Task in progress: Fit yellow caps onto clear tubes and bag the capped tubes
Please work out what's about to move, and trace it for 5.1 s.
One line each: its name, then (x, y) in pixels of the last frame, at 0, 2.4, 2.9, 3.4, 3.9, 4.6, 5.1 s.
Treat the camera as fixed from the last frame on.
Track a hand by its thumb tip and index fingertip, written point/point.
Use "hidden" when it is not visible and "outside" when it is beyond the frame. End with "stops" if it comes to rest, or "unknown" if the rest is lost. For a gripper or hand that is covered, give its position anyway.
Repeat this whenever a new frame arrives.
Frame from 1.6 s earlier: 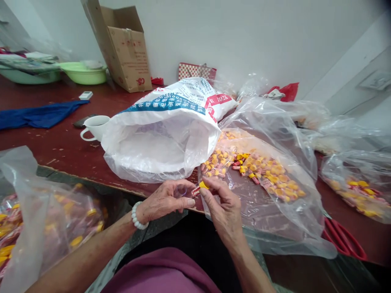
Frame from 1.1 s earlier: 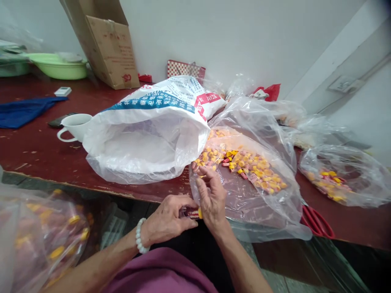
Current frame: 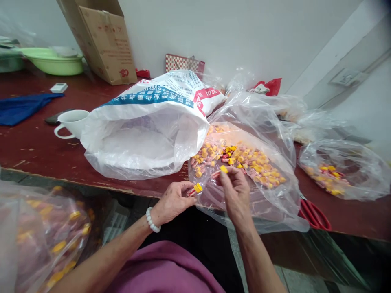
small clear plastic sleeve: hidden hidden hidden hidden (149, 141) (178, 183) (192, 202)
yellow-capped pink tube: hidden hidden hidden hidden (226, 169) (190, 180) (197, 203)
right hand: (222, 173)/(221, 171) (215, 168)/(213, 166) (215, 170)/(213, 168) (215, 169)/(213, 169) (219, 163)/(219, 163) (189, 181)/(181, 176) (203, 174)/(200, 165)

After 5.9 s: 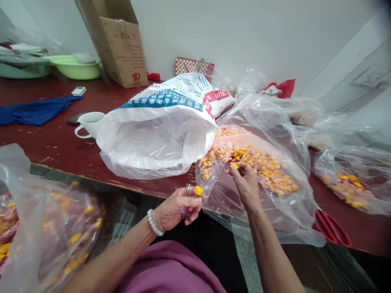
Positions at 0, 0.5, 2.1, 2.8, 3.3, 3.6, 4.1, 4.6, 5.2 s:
small clear plastic sleeve: (191, 198) (198, 200) (202, 211) hidden hidden hidden hidden hidden hidden
yellow-capped pink tube: (197, 192) (199, 197) (204, 208) (117, 195) hidden hidden hidden hidden hidden
yellow-capped pink tube: (233, 168) (207, 201) (211, 216) (139, 203) hidden hidden hidden hidden hidden
small clear plastic sleeve: hidden hidden hidden hidden hidden hidden hidden (160, 151) (175, 180)
yellow-capped pink tube: hidden hidden hidden hidden hidden hidden (223, 175) (209, 176) (182, 178)
left hand: (203, 201)/(205, 200) (217, 214)/(208, 208) (218, 236)/(213, 227) (159, 195)/(156, 207) unknown
right hand: (230, 164)/(232, 166) (225, 181)/(218, 181) (215, 171)/(214, 161) (239, 166)/(235, 161) (200, 178)/(199, 172) (209, 176)/(208, 169) (220, 172)/(220, 170) unknown

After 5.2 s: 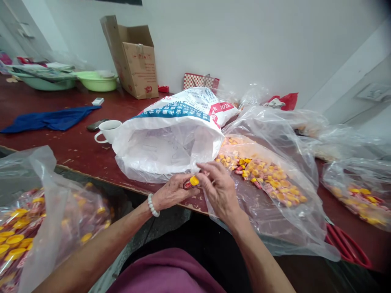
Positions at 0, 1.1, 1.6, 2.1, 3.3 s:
small clear plastic sleeve: (186, 184) (197, 186) (205, 196) (213, 200) (211, 209)
yellow-capped pink tube: (192, 181) (190, 178) (196, 189) (206, 199) (209, 206)
yellow-capped pink tube: hidden hidden hidden (228, 194) (219, 208)
left hand: (201, 189)/(197, 191) (208, 181)/(211, 175) (210, 205)/(214, 203) (222, 214)/(220, 207) (222, 217)/(220, 218)
right hand: (201, 172)/(198, 165) (212, 187)/(209, 182) (221, 186)/(217, 181) (242, 175)/(229, 184) (241, 168)/(234, 160)

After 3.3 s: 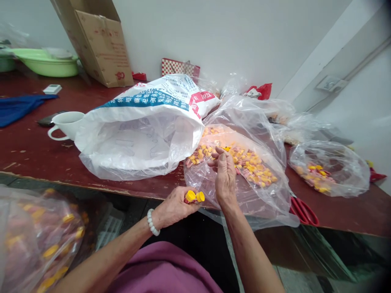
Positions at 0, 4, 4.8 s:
small clear plastic sleeve: hidden (179, 179) (195, 189)
left hand: (202, 206)/(201, 207) (192, 183)/(187, 180) (210, 194)/(207, 193)
right hand: (218, 156)/(213, 149) (235, 176)/(227, 173) (192, 207)/(202, 181)

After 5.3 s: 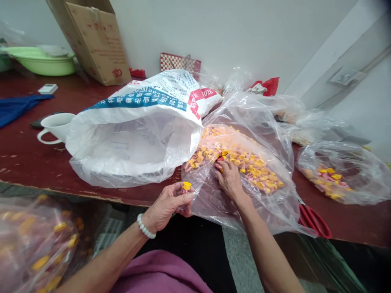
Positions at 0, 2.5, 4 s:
left hand: (196, 194)/(193, 193) outside (123, 145)/(124, 142)
right hand: (215, 171)/(215, 165) (235, 162)/(236, 162) (212, 186)/(212, 182)

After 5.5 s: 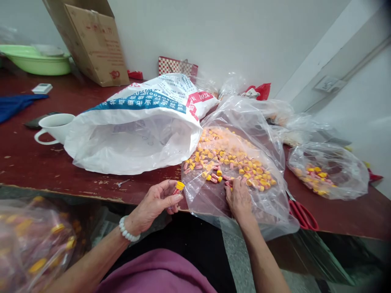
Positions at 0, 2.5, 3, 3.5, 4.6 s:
yellow-capped pink tube: hidden hidden (215, 181) (221, 177) (186, 181)
left hand: (183, 196)/(183, 189) (40, 157)/(58, 149) (143, 135)/(148, 137) (141, 136)/(150, 136) (184, 192)/(186, 186)
right hand: (227, 181)/(230, 185) (215, 176)/(215, 170) (212, 181)/(213, 179) (219, 177)/(219, 174) (199, 182)/(196, 174)

